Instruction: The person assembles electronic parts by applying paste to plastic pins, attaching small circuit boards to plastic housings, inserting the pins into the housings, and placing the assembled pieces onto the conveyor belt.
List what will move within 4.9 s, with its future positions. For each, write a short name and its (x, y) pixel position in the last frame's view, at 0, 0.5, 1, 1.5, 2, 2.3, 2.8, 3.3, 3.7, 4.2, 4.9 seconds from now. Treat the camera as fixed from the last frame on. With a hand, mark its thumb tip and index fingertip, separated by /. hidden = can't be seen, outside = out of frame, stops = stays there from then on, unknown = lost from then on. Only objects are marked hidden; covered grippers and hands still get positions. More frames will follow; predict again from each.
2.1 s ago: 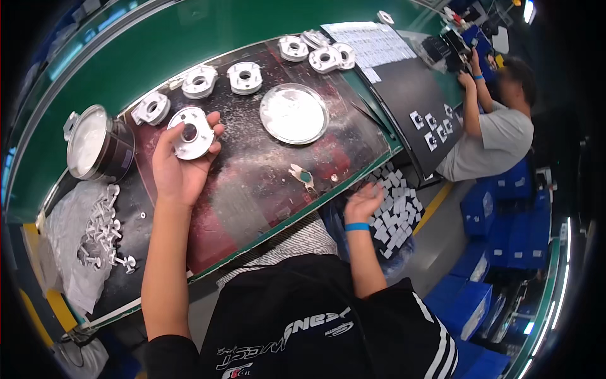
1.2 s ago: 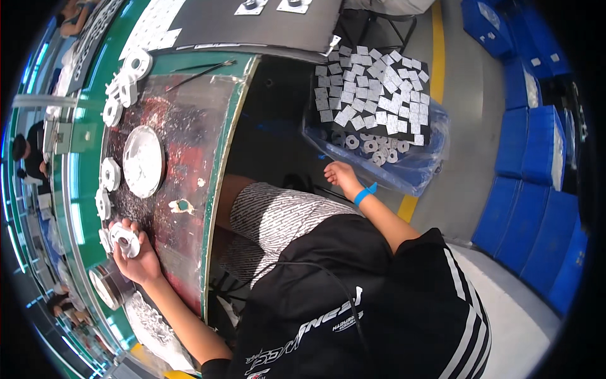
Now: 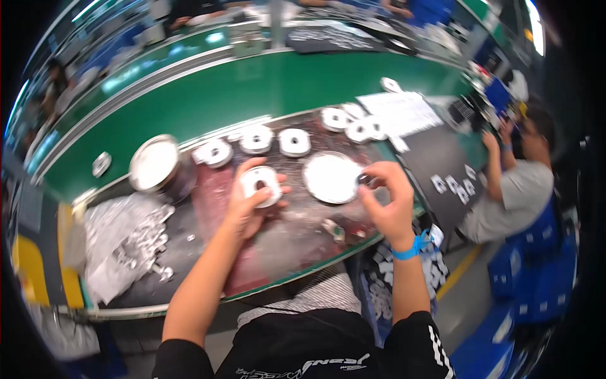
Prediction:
white plastic housing: (260, 186) (222, 170) (209, 178) hidden hidden hidden (209, 159) (253, 183) stops
white circuit board with black knob: (365, 180) (244, 172) (231, 178) hidden hidden hidden hidden (278, 172) (260, 185) (264, 184) (256, 183)
left hand: (269, 189)/(261, 161) (237, 171)/(218, 151) (215, 179)/(215, 166) unknown
right hand: (367, 190)/(372, 176) (249, 183)/(246, 158) (240, 192)/(238, 165) (225, 190)/(243, 155) (220, 167)/(226, 161) (228, 166)/(234, 152) (245, 187)/(264, 158) (273, 187)/(287, 157) (267, 198)/(271, 181) (269, 198)/(271, 181) (262, 201)/(255, 185)

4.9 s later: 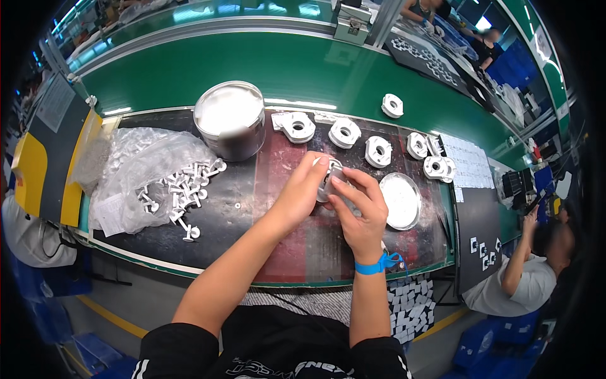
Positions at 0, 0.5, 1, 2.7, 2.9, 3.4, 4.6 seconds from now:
white plastic housing: (327, 177) (330, 176) (333, 192) (316, 168) (308, 163) (289, 159) (307, 186)
white circuit board with black knob: (334, 177) (328, 176) (329, 192) (314, 167) (306, 160) hidden (304, 186)
left hand: (321, 159)/(335, 163) (338, 169)/(338, 168) (344, 197)/(340, 180) (326, 165)/(333, 161) (309, 156)/(318, 151) (293, 157)/(297, 140) (309, 188)/(302, 165)
right hand: (332, 197)/(335, 180) (336, 198)/(337, 182) (340, 210)/(351, 183) (436, 329)/(431, 324) (371, 313)/(369, 309) (328, 290)/(330, 287) (233, 212)/(233, 209)

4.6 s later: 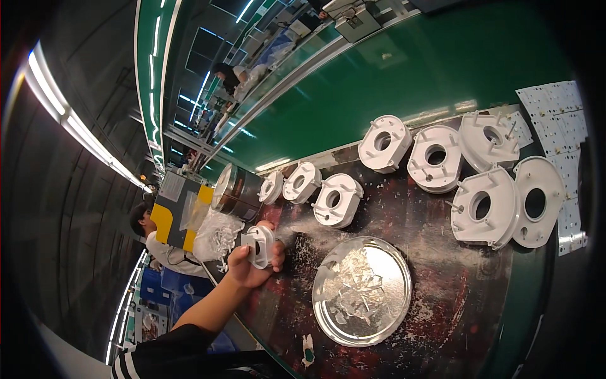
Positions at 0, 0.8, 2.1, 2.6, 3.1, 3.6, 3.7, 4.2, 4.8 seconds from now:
white plastic housing: (259, 247) (257, 240) (286, 248) (281, 226) (288, 226) (280, 233) (278, 233) (277, 226) (272, 231)
white circuit board with black knob: (249, 247) (253, 238) (285, 248) (277, 223) (283, 223) (274, 230) (273, 230) (273, 223) (267, 229)
left hand: (241, 250)/(268, 226) (254, 240)/(280, 216) (281, 249)/(297, 231) (272, 224)/(297, 213) (278, 224)/(302, 212) (271, 233)/(293, 214) (270, 234)/(292, 213) (269, 224)/(292, 209) (260, 233)/(283, 209)
right hand: (336, 255)/(337, 252) (418, 376)/(423, 377) outside outside outside outside outside/(432, 377) outside outside

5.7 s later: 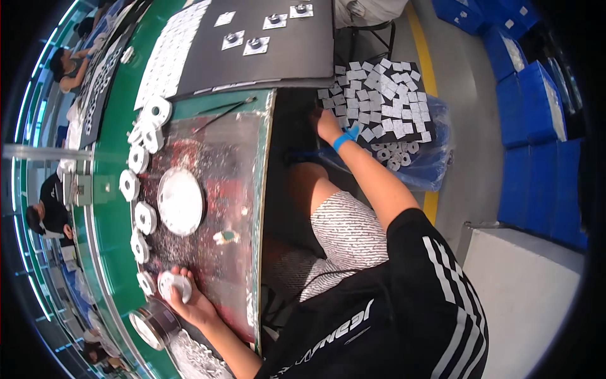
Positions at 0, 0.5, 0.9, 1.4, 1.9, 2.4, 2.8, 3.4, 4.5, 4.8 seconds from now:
white plastic housing: (175, 287) (168, 292) hidden hidden hidden (167, 314) (176, 280) (180, 272) (184, 311) (183, 310)
white circuit board with black knob: (172, 289) hidden hidden hidden hidden hidden (175, 283) (180, 274) (179, 314) (178, 313)
white circuit board with black knob: hidden hidden hidden hidden hidden (300, 128) (371, 185) (208, 157) stops
left hand: (171, 291)/(163, 273) (159, 299)/(162, 290) (113, 281)/(122, 275) (78, 261)/(84, 255) (86, 247)/(90, 241) (136, 288)/(135, 274) (172, 281)/(169, 267) (174, 269)/(170, 261) (182, 316)/(176, 301) (180, 314)/(175, 300)
right hand: (308, 117)/(309, 118) (283, 139)/(287, 140) (264, 135)/(265, 139) (265, 145)/(265, 146) (264, 139)/(265, 141) (305, 126)/(302, 130) (390, 171)/(383, 176) (231, 145)/(211, 130) (235, 294)/(239, 282) (242, 302)/(245, 289)

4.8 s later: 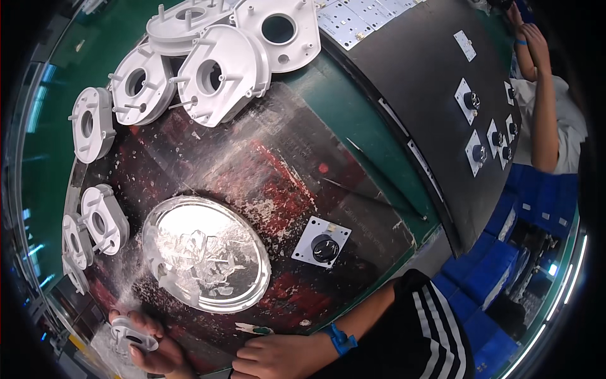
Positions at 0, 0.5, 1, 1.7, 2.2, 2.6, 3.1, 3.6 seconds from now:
white plastic housing: (133, 336) (138, 322) (148, 311) (163, 298) (165, 298) (148, 303) (149, 308) (141, 309)
white circuit board with black knob: (126, 340) (137, 326) (150, 312) (166, 300) (167, 300) (151, 304) (150, 309) (142, 310)
white plastic housing: outside outside outside (104, 18) (71, 44) (80, 150) (63, 191) (63, 191)
left hand: (133, 349)/(114, 308) (137, 334)/(123, 292) (148, 320)/(134, 291) (162, 307)/(151, 276) (166, 310)/(152, 274) (147, 312)/(138, 283) (149, 319)/(137, 286) (138, 320)/(134, 287)
right hand: outside/(257, 374) (242, 363)/(249, 360) (240, 338)/(247, 336) (64, 67)/(63, 32) unknown

